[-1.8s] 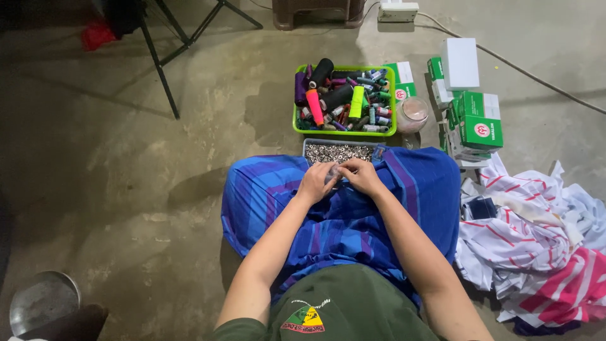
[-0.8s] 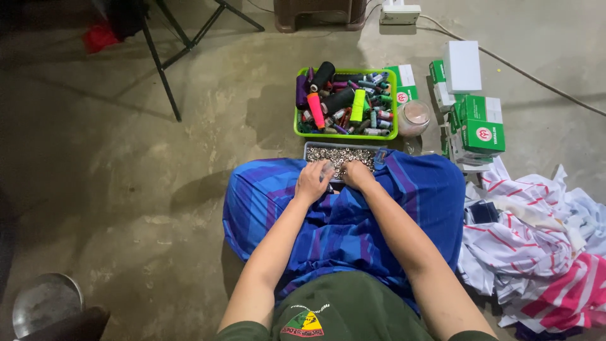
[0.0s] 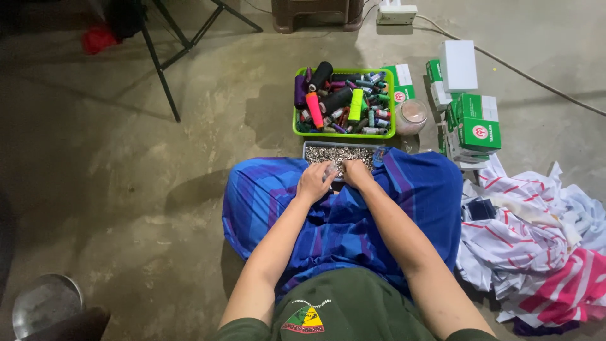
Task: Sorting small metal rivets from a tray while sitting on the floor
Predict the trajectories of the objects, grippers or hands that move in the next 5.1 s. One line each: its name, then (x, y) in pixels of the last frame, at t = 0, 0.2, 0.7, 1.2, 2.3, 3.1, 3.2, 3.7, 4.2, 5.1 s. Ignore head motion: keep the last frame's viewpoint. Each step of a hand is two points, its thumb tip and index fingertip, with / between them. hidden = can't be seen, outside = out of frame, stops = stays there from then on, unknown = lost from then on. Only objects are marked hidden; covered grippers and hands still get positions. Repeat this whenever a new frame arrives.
right hand: (347, 173)/(344, 171) (348, 172)/(346, 171) (348, 171)/(348, 170) (344, 165)/(347, 164) (344, 165)/(344, 163) (348, 165)/(347, 158) (345, 169)/(343, 161) (343, 174)/(341, 171) (343, 162)/(343, 160) (343, 164)/(344, 162)

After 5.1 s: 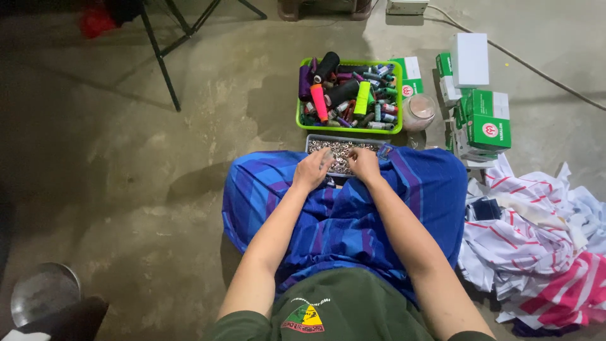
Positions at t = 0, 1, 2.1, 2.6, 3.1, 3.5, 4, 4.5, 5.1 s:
small clear plastic bag: (327, 157) (329, 160) (328, 160) (331, 161) (334, 171) (332, 171) (331, 197) (331, 210) (354, 230)
left hand: (333, 161)/(330, 149) (333, 164)/(331, 152) (332, 165)/(330, 153) (335, 167)/(332, 154) (340, 178)/(335, 160) (336, 178)/(334, 162) (338, 202)/(334, 187) (340, 217)/(338, 200) (364, 239)/(364, 218)
right hand: (347, 158)/(348, 156) (349, 161)/(347, 159) (349, 160)/(349, 155) (347, 155)/(347, 151) (340, 167)/(339, 162) (342, 170)/(338, 163) (399, 197)/(395, 181) (402, 228)/(398, 205) (507, 161)/(505, 160)

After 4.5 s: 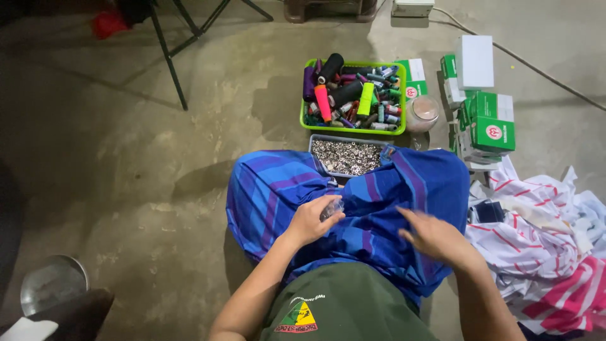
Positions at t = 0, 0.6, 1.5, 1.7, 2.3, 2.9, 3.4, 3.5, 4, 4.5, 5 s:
small clear plastic bag: (332, 208) (354, 227) (389, 206) (388, 164) (360, 140) (357, 144) (350, 149) (353, 147) (352, 146) (351, 146) (360, 183)
left hand: (341, 215)/(340, 199) (364, 237)/(364, 217) (396, 215)/(399, 195) (406, 211)/(392, 176) (415, 266)/(441, 249) (431, 295)/(454, 258) (409, 276)/(442, 246) (412, 285)/(448, 250) (404, 266)/(428, 238) (416, 320)/(454, 272) (334, 216)/(336, 219)
right hand: (402, 227)/(398, 204) (510, 164)/(507, 163) (390, 227)/(404, 176) (378, 178)/(378, 149) (355, 142)/(357, 140) (355, 149)/(355, 148) (354, 153)/(354, 151) (354, 153)/(354, 151) (353, 151)/(353, 149) (353, 152)/(360, 154) (355, 188)/(356, 185)

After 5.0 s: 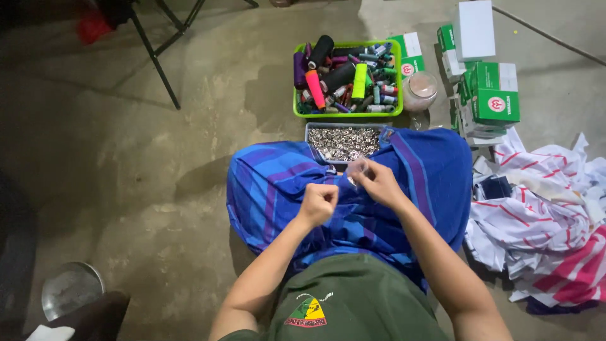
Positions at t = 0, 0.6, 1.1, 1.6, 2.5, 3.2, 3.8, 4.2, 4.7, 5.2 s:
small clear plastic bag: (357, 170) (351, 183) (334, 142) (323, 144) (327, 145) (326, 145) (328, 150) (328, 161) (321, 149) (329, 152)
left hand: (333, 205)/(335, 208) (360, 193)/(355, 170) (337, 144)/(336, 144) (325, 145)/(327, 143) (327, 148)/(326, 151) (326, 148)/(327, 150) (330, 150)/(328, 155) (336, 166)/(330, 153) (327, 151)/(320, 143) (334, 158)/(327, 146)
right hand: (352, 176)/(353, 172) (351, 187)/(353, 188) (296, 264)/(282, 232) (316, 275)/(296, 265) (330, 267)/(302, 262) (298, 254)/(265, 250) (305, 240)/(304, 240) (352, 173)/(356, 175) (354, 139)/(358, 143) (355, 158)/(351, 152)

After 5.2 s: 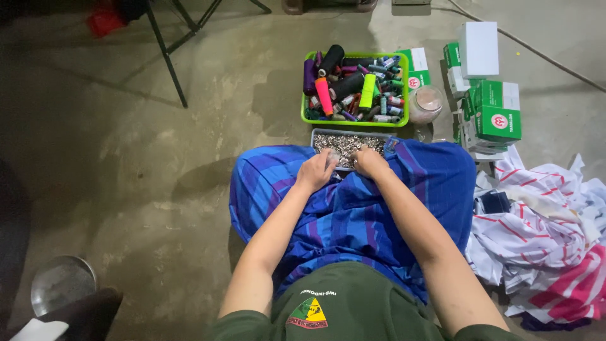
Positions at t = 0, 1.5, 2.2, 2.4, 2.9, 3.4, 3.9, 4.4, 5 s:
small clear plastic bag: (332, 157) (352, 161) (345, 157) (342, 164) (344, 153) (339, 157) (338, 161) (339, 157) (338, 165)
left hand: (337, 163)/(331, 151) (361, 164)/(356, 154) (352, 159)/(347, 154) (350, 164)/(346, 156) (350, 155)/(344, 148) (345, 160)/(339, 155) (342, 162)/(337, 157) (341, 161)/(334, 158) (343, 165)/(335, 164)
right hand: (357, 164)/(353, 159) (349, 161)/(347, 162) (344, 160)/(352, 162) (347, 162)/(351, 166) (345, 164)/(347, 166) (349, 163)/(351, 164) (354, 168)/(352, 167) stops

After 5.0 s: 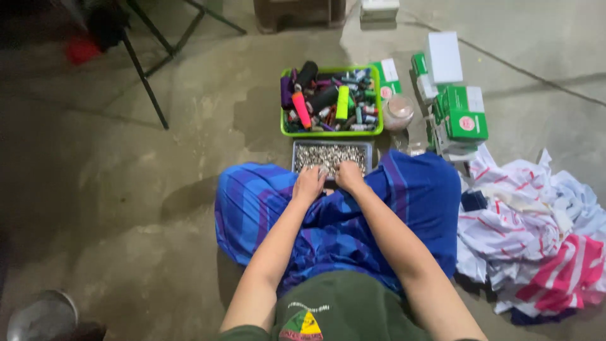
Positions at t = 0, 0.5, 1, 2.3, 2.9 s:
left hand: (327, 171)/(319, 171) (327, 171)/(319, 171) (326, 171)/(318, 171) (322, 170)/(314, 158) (320, 170)/(314, 159)
right hand: (338, 172)/(337, 168) (349, 170)/(349, 174) (349, 170)/(347, 175) (337, 171)/(338, 169) (338, 162)/(340, 161)

